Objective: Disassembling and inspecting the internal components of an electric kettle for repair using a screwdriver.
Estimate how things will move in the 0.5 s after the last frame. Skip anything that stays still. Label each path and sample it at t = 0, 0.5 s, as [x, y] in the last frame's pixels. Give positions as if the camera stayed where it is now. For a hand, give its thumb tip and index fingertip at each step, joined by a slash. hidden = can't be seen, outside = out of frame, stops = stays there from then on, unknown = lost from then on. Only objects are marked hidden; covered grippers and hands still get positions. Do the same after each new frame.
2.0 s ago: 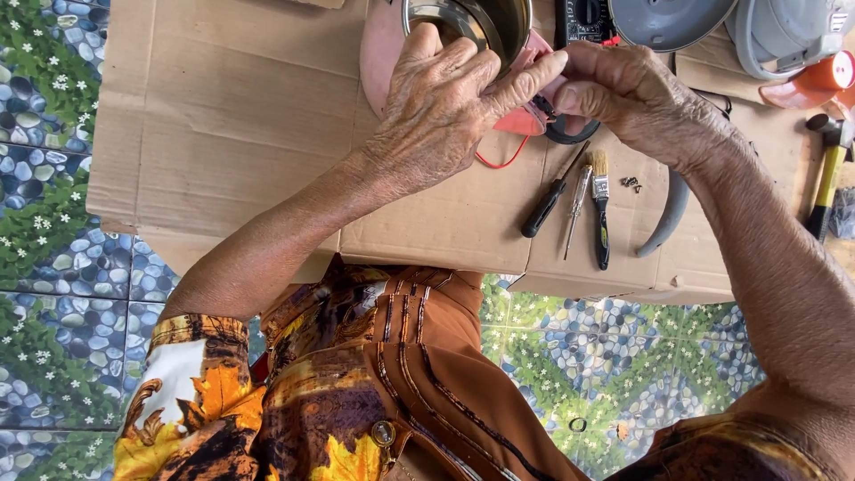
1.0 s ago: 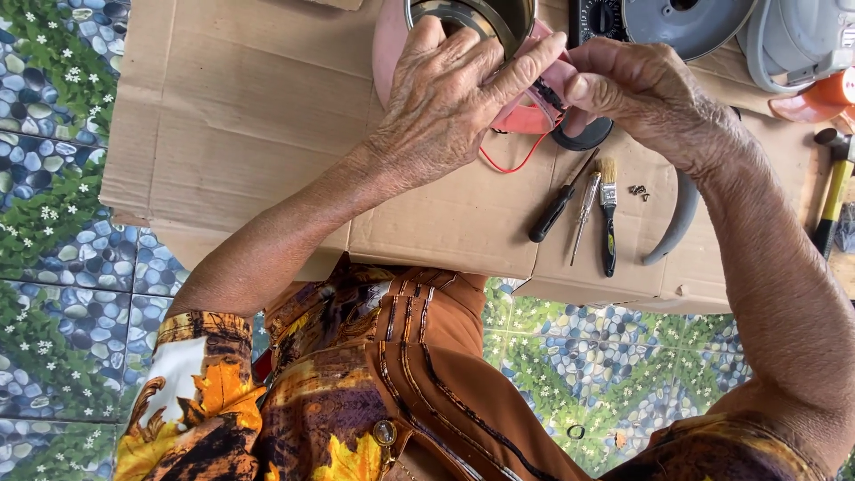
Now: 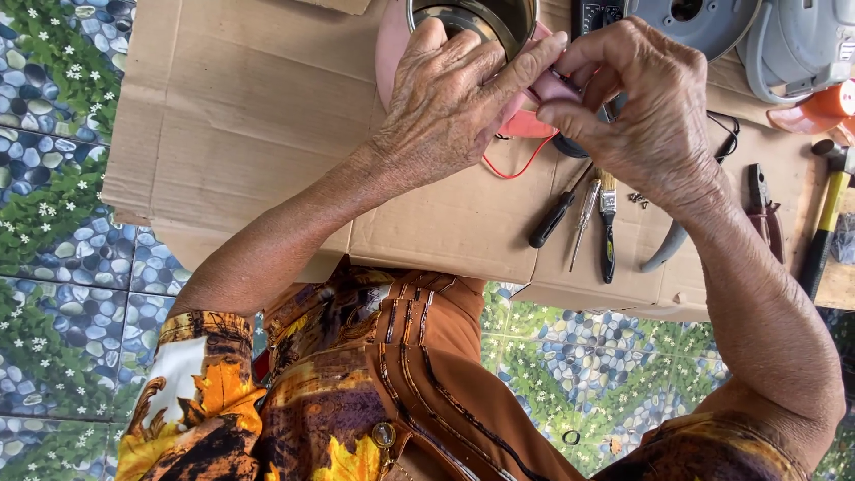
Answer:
small pink switch cover: [553, 87] [562, 67]
right hand: [536, 98]/[562, 80] [559, 69]/[563, 65]

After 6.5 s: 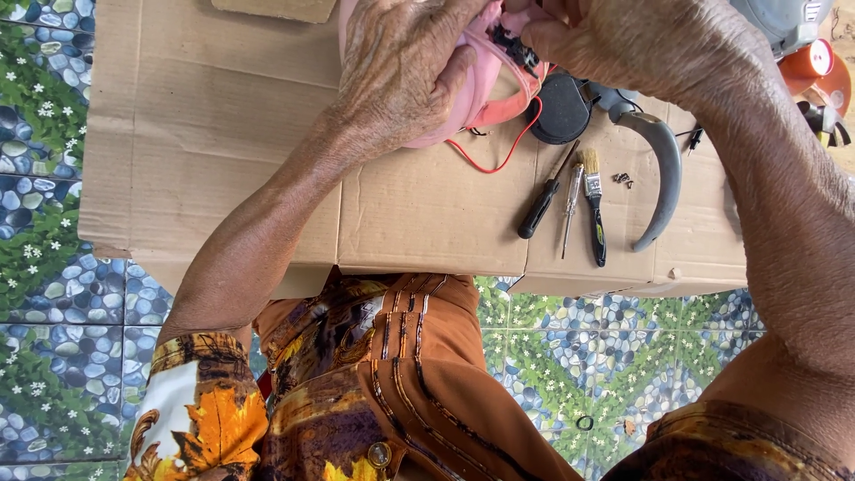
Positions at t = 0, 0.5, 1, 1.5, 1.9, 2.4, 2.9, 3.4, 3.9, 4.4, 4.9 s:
pink electric kettle: [434, 60] [436, 47] [439, 47] [441, 46] [435, 45] [434, 49] [430, 41] [430, 44] [428, 39] [435, 64] [436, 83]
small pink switch cover: [525, 21] [542, 27] [542, 44] [544, 51] [541, 60] [548, 58] [538, 56] [538, 58] [529, 23] outside [489, 10]
left hand: [461, 41]/[496, 1] [490, 42]/outside [509, 45]/outside [511, 45]/[525, 9] [494, 67]/[509, 16] [476, 69]/[516, 20] [538, 96]/[507, 14] [497, 64]/[511, 18] [482, 41]/[499, 4] [437, 12]/outside [431, 50]/[472, 12]
right hand: [536, 35]/[546, 42] [556, 32]/[547, 31] [537, 46]/[537, 43] [538, 53]/[540, 43] [526, 63]/[529, 50] [545, 67]/[536, 53] [525, 64]/[529, 53] [536, 64]/[535, 57] [532, 40]/[522, 34] outside [474, 17]/[502, 27]

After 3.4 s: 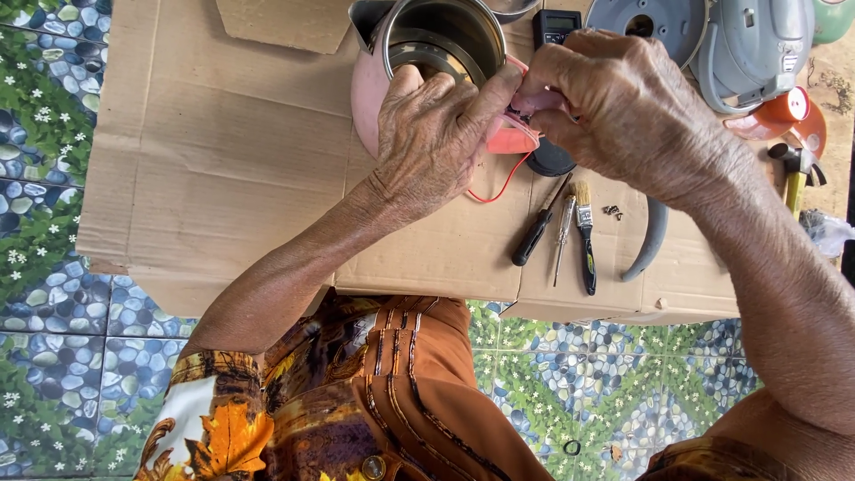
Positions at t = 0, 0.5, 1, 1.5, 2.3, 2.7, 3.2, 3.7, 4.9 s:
pink electric kettle: [436, 80] [434, 76] [440, 100] [441, 121] [432, 118] [433, 119] [436, 126] [436, 126] [445, 120]
small pink switch cover: [537, 100] [529, 68] [498, 14] [494, 57] [489, 58] [487, 49] [476, 79] [480, 88] [524, 105]
left hand: [498, 101]/[513, 62] [485, 81]/[503, 50] [444, 54]/[475, 12] [438, 90]/[478, 59] [445, 76]/[471, 50] [439, 77]/[472, 46] [445, 109]/[471, 65] [440, 125]/[472, 80] [451, 117]/[508, 94]
right hand: [535, 105]/[535, 99] [532, 83]/[523, 78] [507, 23]/[535, 23] [479, 63]/[505, 72] [495, 68]/[478, 71] [490, 61]/[538, 87] [475, 81]/[508, 101] [488, 96]/[502, 98] [516, 135]/[524, 111]

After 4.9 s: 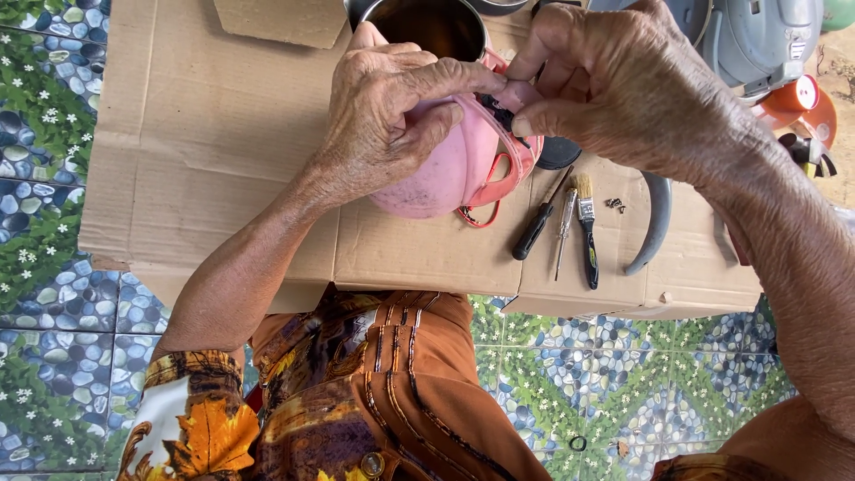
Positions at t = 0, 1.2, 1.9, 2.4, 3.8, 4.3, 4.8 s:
small pink switch cover: [517, 96] [524, 107] [531, 116] [533, 116] [539, 107] [543, 115] [530, 110]
left hand: [443, 110]/[500, 85] [451, 115]/[510, 87] [463, 122]/[514, 99] [462, 129]/[525, 100] [494, 120]/[528, 89] [493, 118]/[526, 89] [473, 123]/[524, 69]
right hand: [510, 127]/[517, 102] [530, 114]/[505, 108] [527, 136]/[539, 115] [529, 128]/[534, 117] [524, 111]/[535, 106] [552, 110]/[537, 111] [539, 105]/[523, 114]

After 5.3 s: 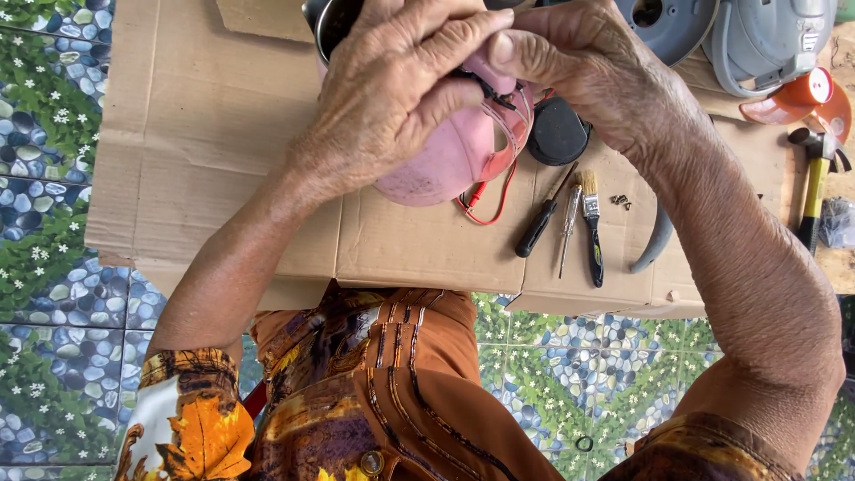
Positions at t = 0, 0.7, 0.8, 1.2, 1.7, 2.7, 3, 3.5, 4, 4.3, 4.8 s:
pink electric kettle: [427, 107] [397, 102] [395, 103] [385, 105] [371, 112] [345, 125] [346, 125] [343, 129] [358, 124] [381, 127] [423, 112]
small pink switch cover: [492, 72] [422, 40] [417, 40] [396, 46] [382, 54] [360, 82] [343, 99] [341, 99] [374, 91] [434, 120] [478, 107]
left hand: [493, 94]/[506, 10] [412, 36]/[433, 23] [414, 31]/[428, 25] [387, 30]/[409, 39] [347, 48]/[382, 29] [366, 82]/[396, 56] [342, 98]/[376, 61] [340, 95]/[369, 48] [381, 85]/[410, 53] [452, 126]/[478, 77] [520, 139]/[506, 92]
right hand: [493, 45]/[478, 67] [430, 115]/[424, 53] [425, 112]/[416, 30] [400, 115]/[440, 16] [391, 101]/[403, 44] [369, 143]/[420, 68] [382, 160]/[399, 133] [379, 159]/[401, 135] [412, 156]/[431, 137] [451, 117]/[402, 103] [499, 105]/[474, 120]

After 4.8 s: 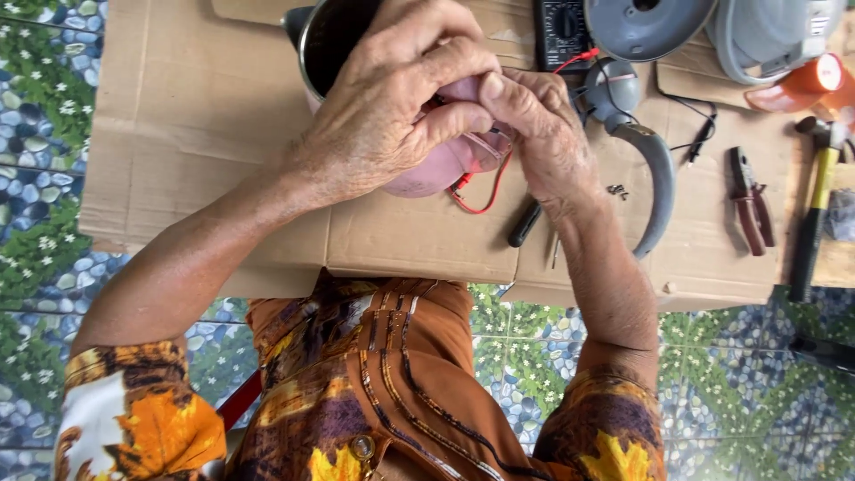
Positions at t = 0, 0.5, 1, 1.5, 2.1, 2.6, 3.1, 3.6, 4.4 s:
pink electric kettle: [407, 94] [415, 78] [405, 86] [401, 86] [407, 87] [408, 85] [403, 87] [408, 94] [404, 87]
small pink switch cover: [464, 87] [480, 65] [484, 68] [501, 78] [515, 79] [517, 91] [519, 103] stops
left hand: [505, 119]/[490, 71] [441, 95]/[465, 17] [451, 94]/[474, 32] [496, 78]/[505, 67] [506, 88]/[494, 74] [501, 113]/[511, 77] [520, 90]/[502, 89] [494, 122]/[511, 97] [490, 108]/[507, 91]
right hand: [484, 84]/[463, 102] [504, 58]/[469, 88] [501, 58]/[502, 102] [510, 67]/[502, 106] [533, 65]/[500, 93] [542, 89]/[536, 105] [529, 106]/[517, 105] [541, 113]/[524, 95] [540, 108]/[520, 104]

